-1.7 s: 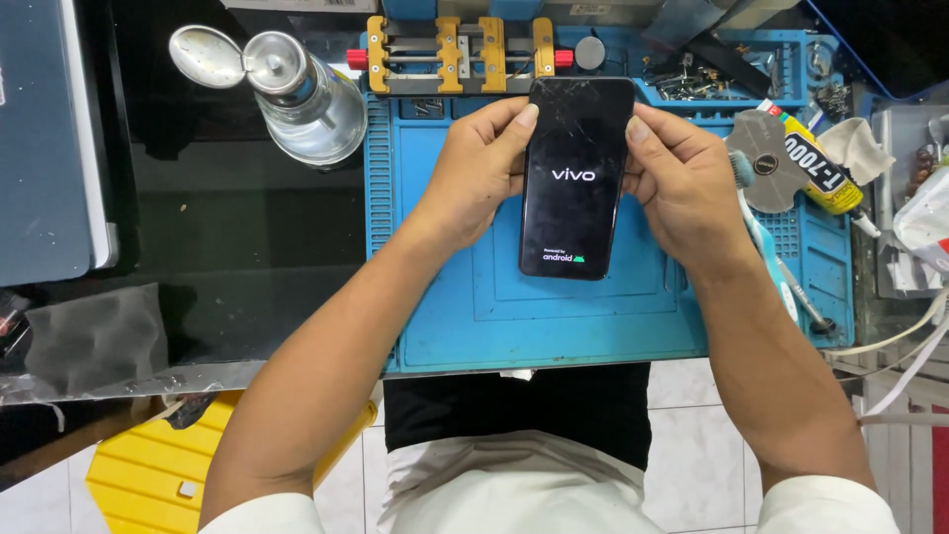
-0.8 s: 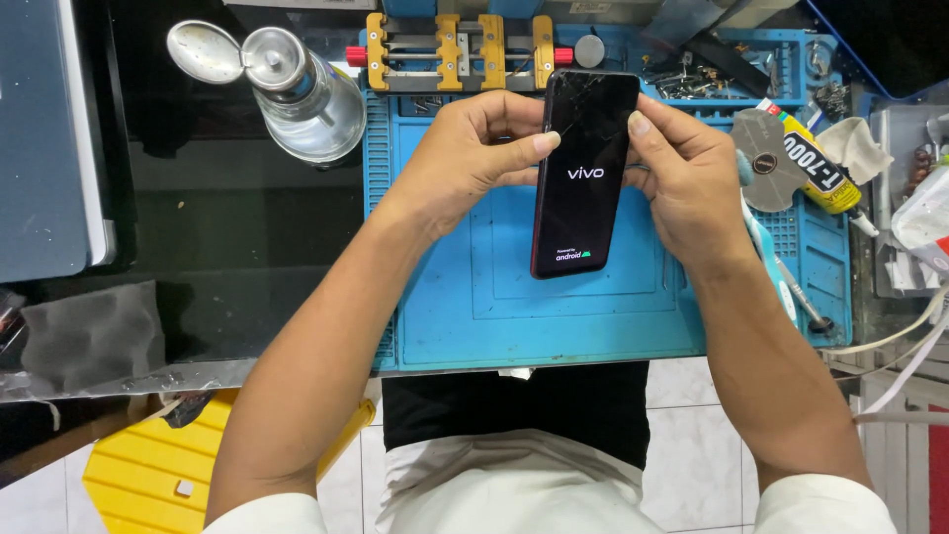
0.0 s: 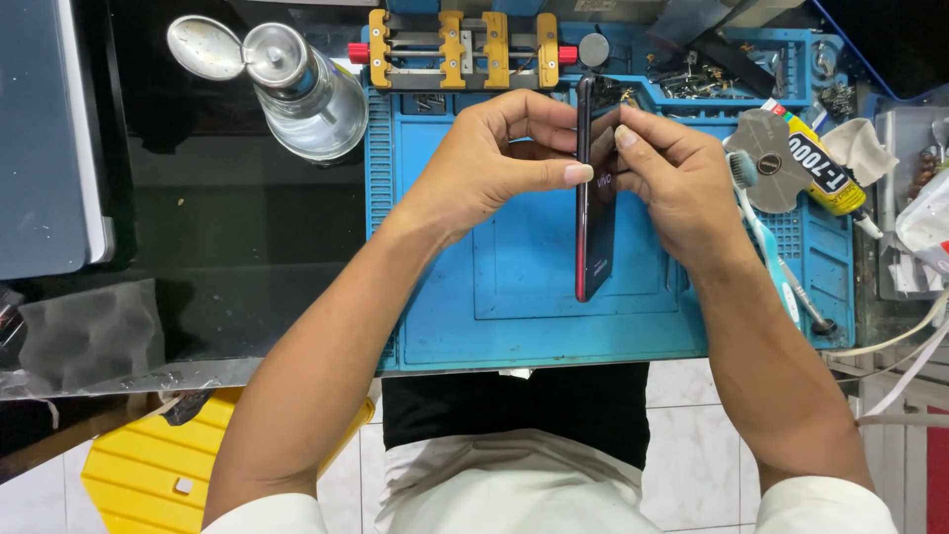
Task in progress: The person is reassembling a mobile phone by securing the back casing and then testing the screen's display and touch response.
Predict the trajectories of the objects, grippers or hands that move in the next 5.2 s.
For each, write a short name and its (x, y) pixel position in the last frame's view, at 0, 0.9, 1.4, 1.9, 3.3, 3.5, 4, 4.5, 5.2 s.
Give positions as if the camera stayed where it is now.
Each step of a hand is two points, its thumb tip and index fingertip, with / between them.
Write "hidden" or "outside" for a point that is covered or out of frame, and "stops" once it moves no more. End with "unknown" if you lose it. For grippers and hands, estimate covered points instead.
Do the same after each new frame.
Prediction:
black Vivo smartphone: (598, 185) (582, 174) (579, 175) (547, 165) (572, 217) (585, 192) (619, 137) (642, 149) (612, 165)
small light gray cleaning cloth: (859, 148) (859, 148) (859, 148) (859, 148) (885, 131) (783, 145) hidden hidden hidden
left hand: (583, 180)/(579, 128) (550, 144)/(556, 105) (571, 170)/(571, 73) (542, 156)/(545, 118) (557, 228)/(592, 164) (575, 189)/(600, 148) (590, 141)/(588, 97) (602, 158)/(607, 138) (576, 126)/(587, 109)
right hand: (618, 135)/(594, 118) (625, 132)/(617, 104) (628, 134)/(640, 83) (636, 135)/(629, 105) (907, 125)/(903, 106) (807, 129)/(770, 108) (716, 112)/(751, 13) (684, 88)/(695, 25) (661, 108)/(660, 51)

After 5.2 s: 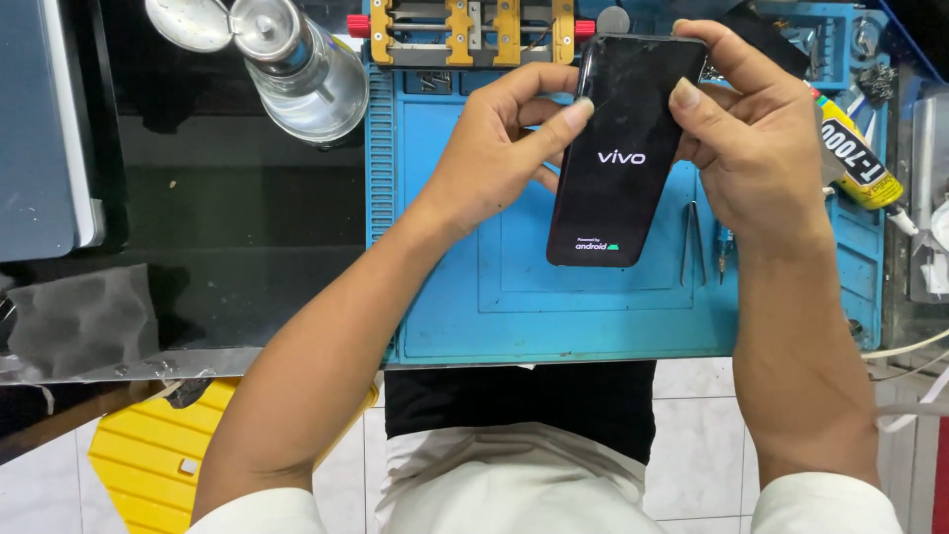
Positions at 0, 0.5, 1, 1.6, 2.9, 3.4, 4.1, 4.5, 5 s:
black Vivo smartphone: (621, 154) (603, 157) stops
left hand: (583, 111)/(596, 92) (566, 88)/(575, 108) (553, 77)/(563, 105) (558, 79)/(564, 111) (565, 121)/(576, 100) (581, 118)/(577, 35) (565, 122)/(580, 41) (560, 125)/(578, 40) (558, 126)/(579, 42)
right hand: (677, 92)/(678, 29) (679, 97)/(659, 35) (658, 138)/(651, 32) (661, 115)/(653, 41) (640, 146)/(655, 52) (632, 140)/(654, 39) (643, 129)/(654, 36) stops

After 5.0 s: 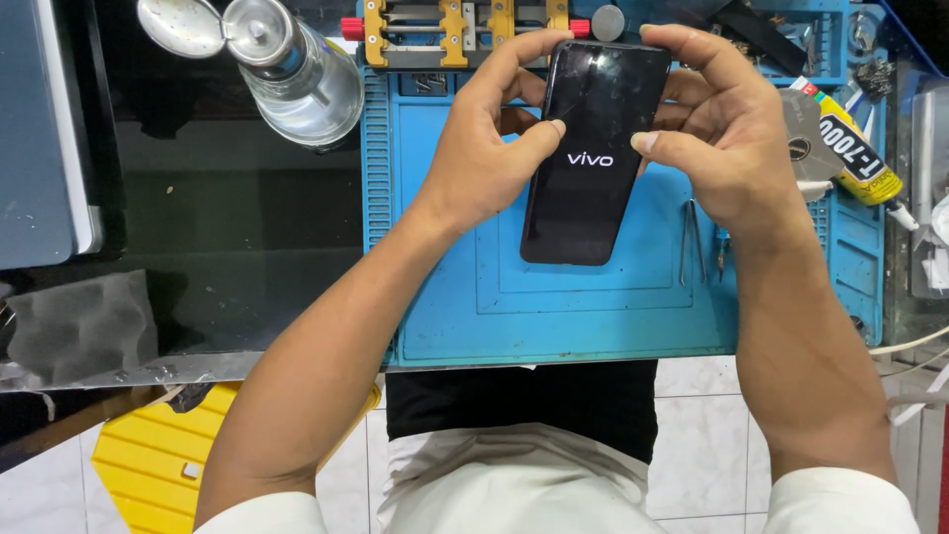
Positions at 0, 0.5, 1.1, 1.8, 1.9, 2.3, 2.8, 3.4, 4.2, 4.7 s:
left hand: (551, 126)/(571, 42) (555, 122)/(571, 43) (556, 118)/(570, 43) (566, 109)/(575, 39) (569, 109)/(573, 40) (570, 108)/(578, 31) (572, 111)/(579, 37) (571, 110)/(576, 36) (564, 95)/(574, 34) (560, 90)/(568, 36)
right hand: (635, 135)/(644, 35) (635, 136)/(644, 37) (634, 136)/(642, 35) (633, 134)/(643, 37) (633, 130)/(643, 35) (640, 126)/(649, 27) outside outside (670, 98)/(656, 55) (672, 101)/(660, 55)

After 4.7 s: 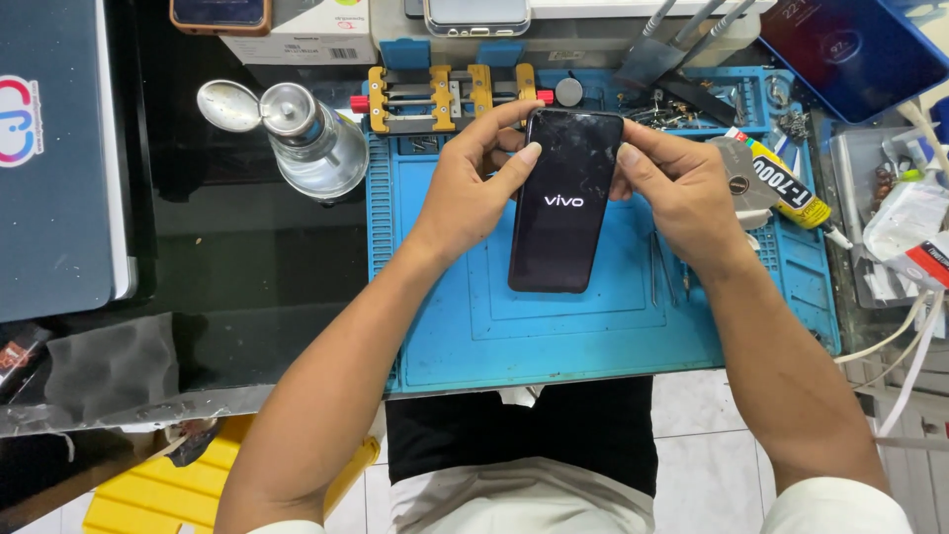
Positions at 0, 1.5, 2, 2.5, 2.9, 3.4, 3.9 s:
right hand: (624, 151)/(611, 117) (613, 168)/(606, 119) stops

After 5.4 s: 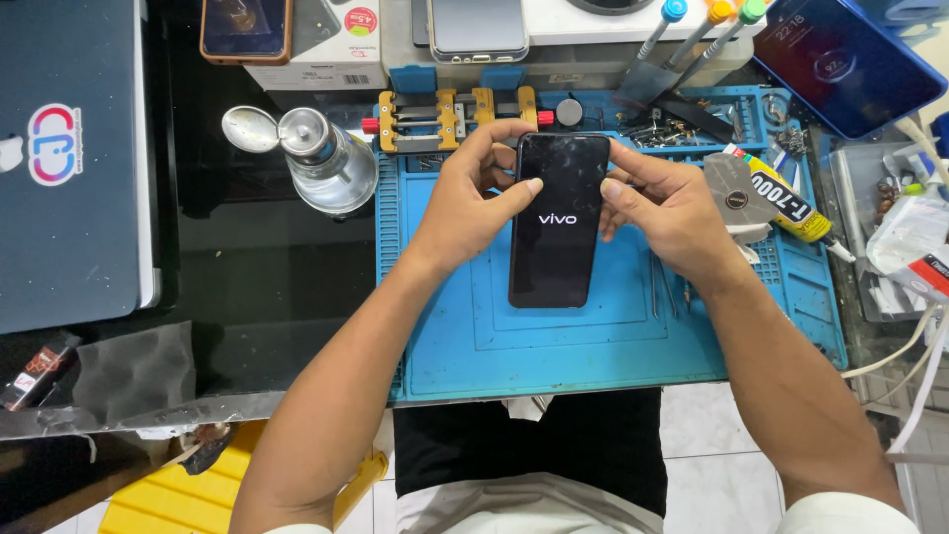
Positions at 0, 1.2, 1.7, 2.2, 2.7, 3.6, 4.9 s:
right hand: (607, 188)/(597, 139) (608, 189)/(599, 140) (607, 190)/(600, 140) (607, 192)/(600, 141) (607, 191)/(601, 141) (599, 205)/(595, 145) (610, 179)/(600, 148)

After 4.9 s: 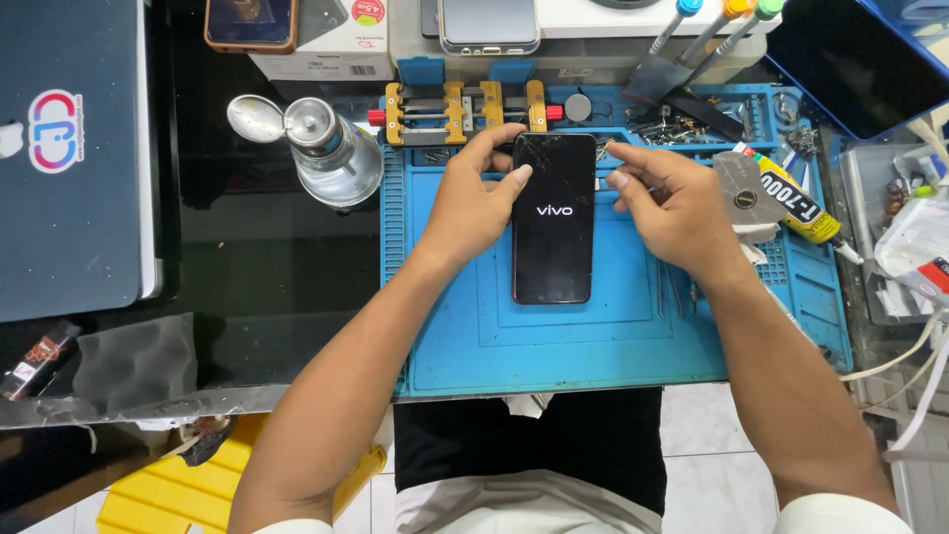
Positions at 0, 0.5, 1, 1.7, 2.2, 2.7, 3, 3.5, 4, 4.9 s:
left hand: (523, 171)/(523, 130) (526, 169)/(525, 126) (528, 189)/(531, 126) (523, 192)/(533, 124) stops
right hand: (619, 175)/(610, 144) (615, 174)/(604, 148) (603, 222)/(603, 131) stops

